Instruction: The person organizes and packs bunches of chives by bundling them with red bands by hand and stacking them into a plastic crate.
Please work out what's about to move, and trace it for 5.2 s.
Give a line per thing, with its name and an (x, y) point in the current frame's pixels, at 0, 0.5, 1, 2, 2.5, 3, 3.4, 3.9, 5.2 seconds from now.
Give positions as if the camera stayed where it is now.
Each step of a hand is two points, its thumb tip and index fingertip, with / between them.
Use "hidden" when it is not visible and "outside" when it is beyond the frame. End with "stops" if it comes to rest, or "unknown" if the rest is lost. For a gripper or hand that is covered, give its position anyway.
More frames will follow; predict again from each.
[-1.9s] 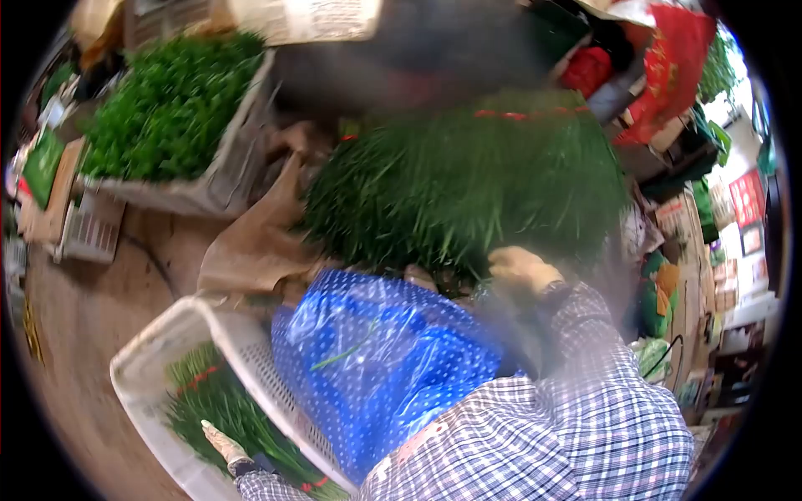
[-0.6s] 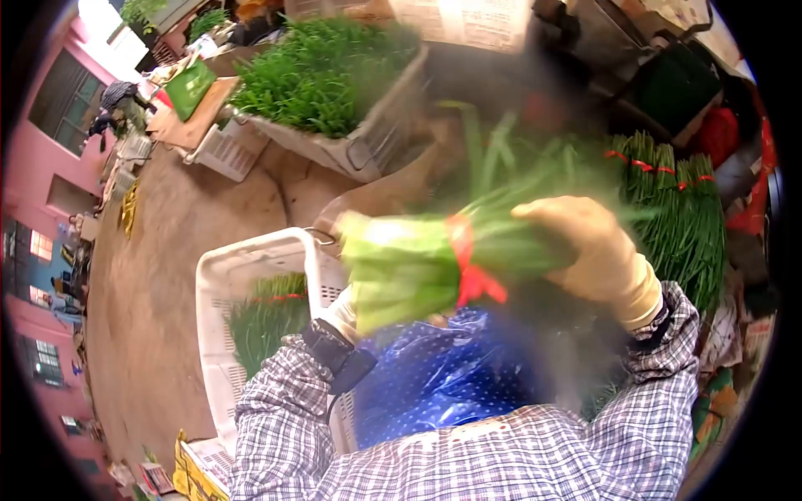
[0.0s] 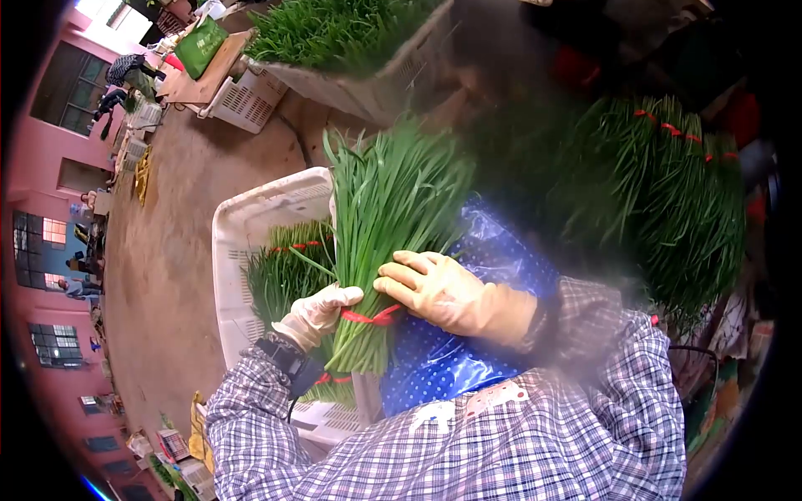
bunch of chives with red band: (382, 238) (396, 230) (419, 227) (417, 233) (410, 230) (422, 229) (425, 224) (429, 223) (433, 222)
left hand: (355, 288)/(373, 278) (385, 255)/(381, 225) (380, 255)/(386, 242) (393, 250)/(386, 235) (397, 250)/(388, 232) (397, 251)/(390, 233) (405, 250)/(396, 230) (403, 250)/(395, 228) (393, 249)/(387, 226)
right hand: (406, 306)/(385, 284) (404, 284)/(394, 253) (419, 283)/(418, 268) (447, 249)/(451, 236) (410, 264)/(425, 249) (492, 228)/(497, 235) (476, 201)/(479, 192) (575, 195)/(564, 182) (532, 185)/(520, 175)

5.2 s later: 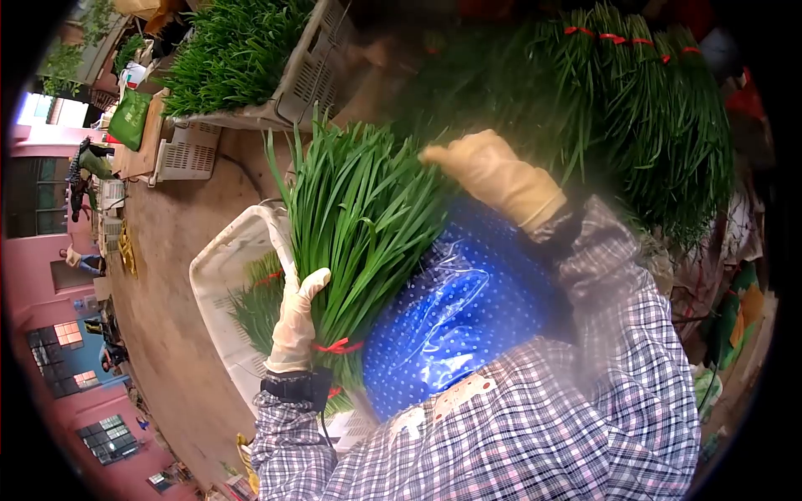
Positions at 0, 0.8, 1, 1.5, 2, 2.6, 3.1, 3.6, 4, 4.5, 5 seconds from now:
bunch of chives with red band: (357, 232) (345, 227) (317, 237) (341, 243) (358, 239) (332, 244) (327, 234) (321, 253) (322, 251) (345, 240) (330, 265)
left hand: (322, 275)/(315, 251) (333, 264)/(306, 246) (305, 281)/(299, 259) (304, 267)/(303, 248) (348, 311)/(294, 258) (313, 296)/(305, 281) (316, 302)/(299, 283) (320, 307)/(303, 286) (315, 308)/(273, 263) (324, 305)/(299, 275) (321, 310)/(302, 290)
right hand: (449, 159)/(433, 151) (364, 339)/(353, 332) (352, 337)/(342, 320) (365, 335)/(360, 302) (368, 329)/(360, 290) (349, 289)/(377, 270) (326, 294)/(327, 286) (306, 201)/(312, 182) (316, 213)/(316, 195) (472, 148)/(475, 149) (352, 308)/(351, 292)

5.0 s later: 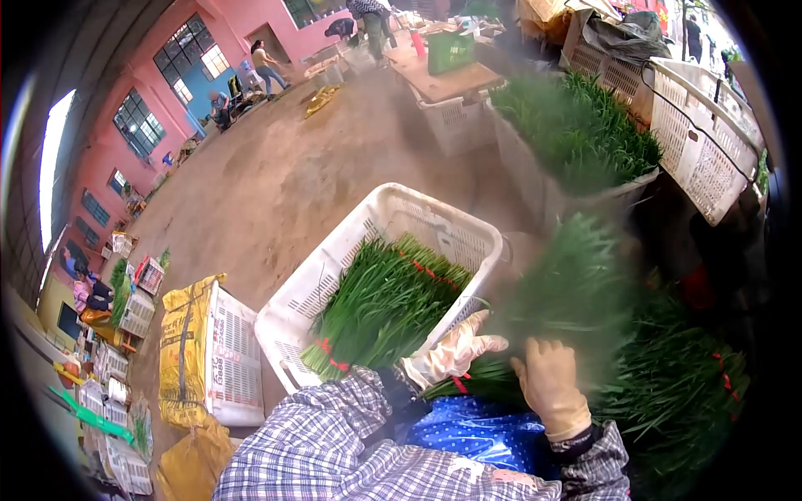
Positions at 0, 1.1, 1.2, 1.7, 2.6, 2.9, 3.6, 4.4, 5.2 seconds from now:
bunch of chives with red band: (539, 332) (539, 331) (542, 328) (535, 326) (531, 318) (528, 326) (528, 330) (556, 356) (534, 325)
left hand: (504, 345)/(489, 317) (492, 336)/(497, 307) (496, 333)/(502, 313) (495, 332)/(497, 316) (500, 340)/(501, 296) (503, 333)/(485, 302) (505, 339)/(488, 310) (523, 338)/(515, 313) (502, 316)/(500, 299)
right hand: (516, 365)/(528, 357) (511, 375)/(529, 370) (513, 375)/(531, 368) (558, 331)/(573, 325) (591, 314)/(603, 321) (593, 321)/(589, 319) (582, 291)/(581, 292) (615, 368)/(620, 352) (486, 371)/(511, 361)

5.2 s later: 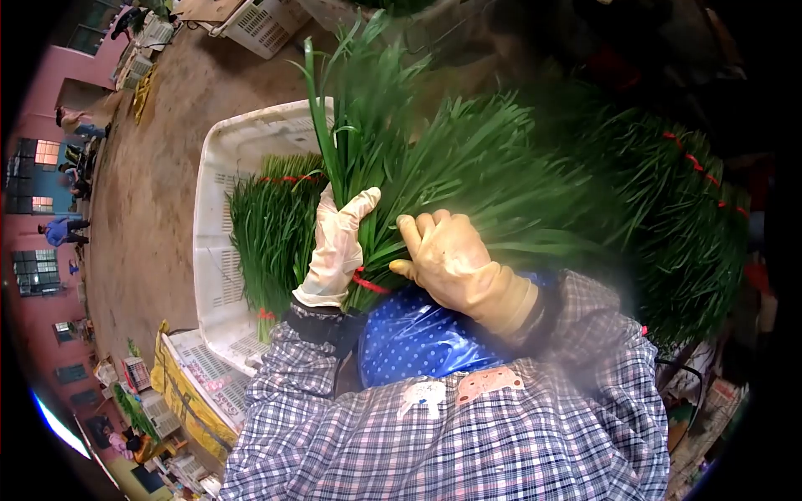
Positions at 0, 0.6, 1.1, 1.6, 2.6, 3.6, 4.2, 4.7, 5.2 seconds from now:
bunch of chives with red band: (420, 182) (414, 184) (412, 169) (424, 176) (434, 179) (447, 165) (416, 169) (412, 160) (433, 162)
left hand: (373, 194)/(362, 175) (374, 196)/(356, 177) (376, 186)/(353, 163) (382, 185)/(363, 161) (401, 186)/(373, 173) (407, 195)/(391, 156) (393, 197)/(369, 160) (393, 198)/(369, 160) (402, 203)/(380, 163)
right hand: (395, 267)/(417, 239) (424, 220)/(445, 194) (430, 233)/(433, 215) (620, 267)/(626, 244) (569, 196)/(561, 179) (430, 227)/(432, 216) (436, 158)/(441, 141) (429, 172)/(444, 172) (615, 212)/(619, 198)

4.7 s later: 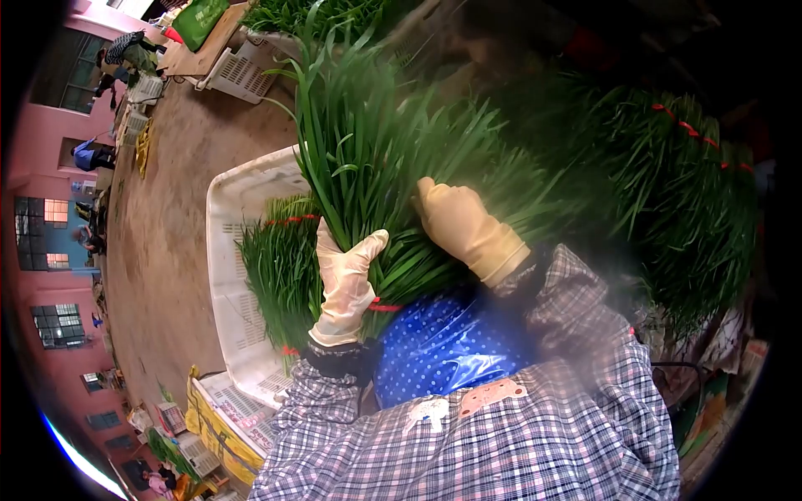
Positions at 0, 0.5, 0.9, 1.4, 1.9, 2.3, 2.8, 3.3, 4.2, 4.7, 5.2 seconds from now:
bunch of chives with red band: (395, 194) (411, 194) (396, 198) (429, 157) (445, 195) (479, 200) (458, 204) (438, 215) (462, 202) (499, 198) (508, 214)
left hand: (381, 235)/(353, 201) (388, 239)/(362, 204) (392, 243)/(361, 204) (411, 228)/(356, 171) (378, 240)/(341, 188) (448, 247)/(443, 201) (411, 235)/(406, 209) (408, 236)/(401, 212) (421, 239)/(407, 214) (444, 258)/(429, 225) (445, 258)/(444, 220)
right hand: (414, 202)/(429, 199) (608, 205)/(610, 190) (468, 131)/(450, 140) (572, 221)/(576, 202) (410, 259)/(424, 238) (439, 270)/(460, 246) (457, 292)/(471, 266) (454, 195)/(455, 173) (593, 215)/(587, 229) (594, 49)/(580, 25) (532, 86)/(530, 89)

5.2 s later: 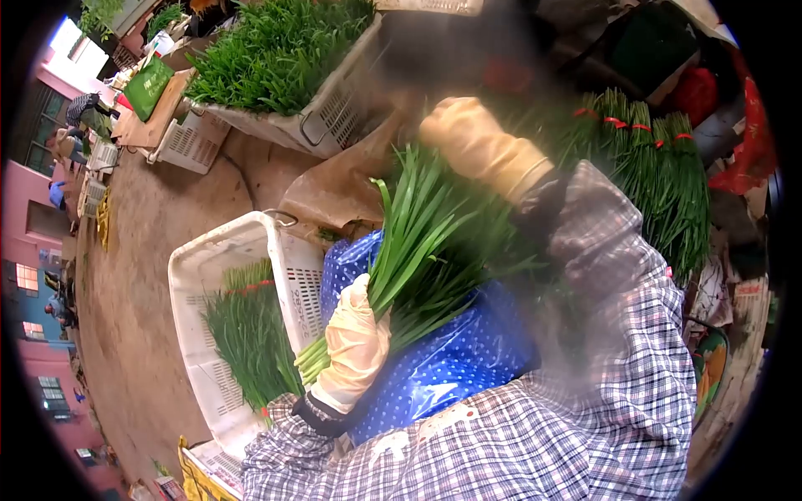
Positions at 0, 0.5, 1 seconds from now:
bunch of chives with red band: (426, 257) (415, 280) (416, 268)
left hand: (378, 305)/(368, 273) (381, 308)/(375, 266) (380, 319)/(383, 267)
right hand: (434, 133)/(433, 136) (410, 182)/(430, 165) (565, 156)/(561, 128)

